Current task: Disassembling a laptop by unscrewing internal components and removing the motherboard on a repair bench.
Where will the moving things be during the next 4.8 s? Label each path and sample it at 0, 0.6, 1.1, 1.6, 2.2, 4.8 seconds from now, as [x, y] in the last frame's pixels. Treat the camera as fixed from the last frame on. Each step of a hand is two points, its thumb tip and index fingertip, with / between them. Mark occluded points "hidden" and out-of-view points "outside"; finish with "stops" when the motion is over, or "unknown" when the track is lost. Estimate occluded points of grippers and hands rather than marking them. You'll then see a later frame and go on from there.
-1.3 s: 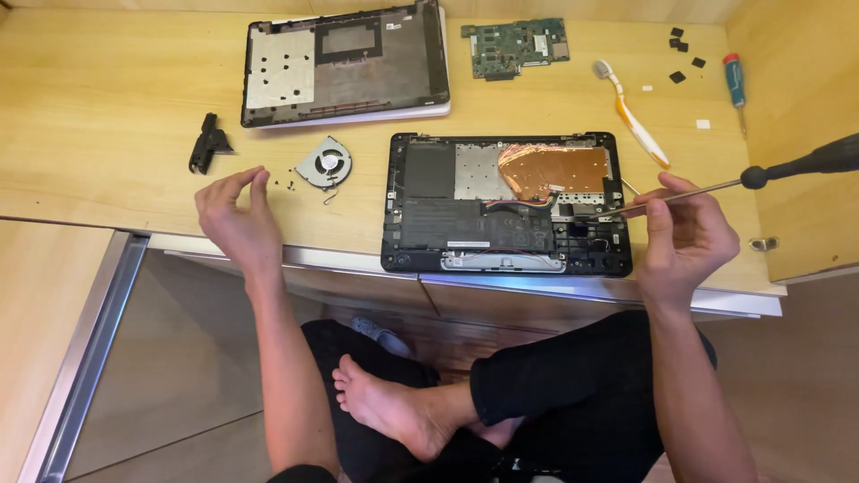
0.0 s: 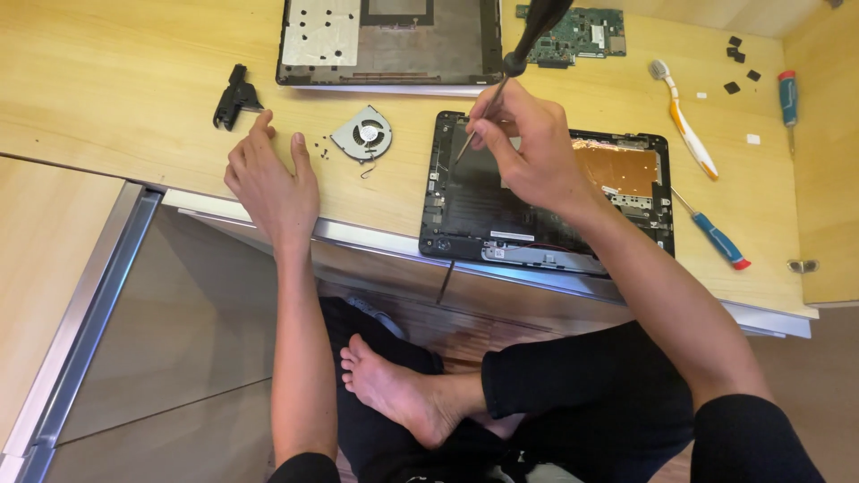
black-handled long screwdriver: [513, 64] [676, 9] [583, 22] [534, 26] [547, 16] [530, 13]
left hand: [294, 137]/[268, 114] [381, 171]/[386, 158] [527, 118]/[530, 104] [520, 115]/[526, 116] [521, 113]/[521, 123] [520, 109]/[524, 99]
right hand: [484, 117]/[483, 114] [604, 69]/[606, 63] [534, 85]/[539, 86] [515, 82]/[514, 81] [520, 76]/[518, 77] [547, 6]/outside

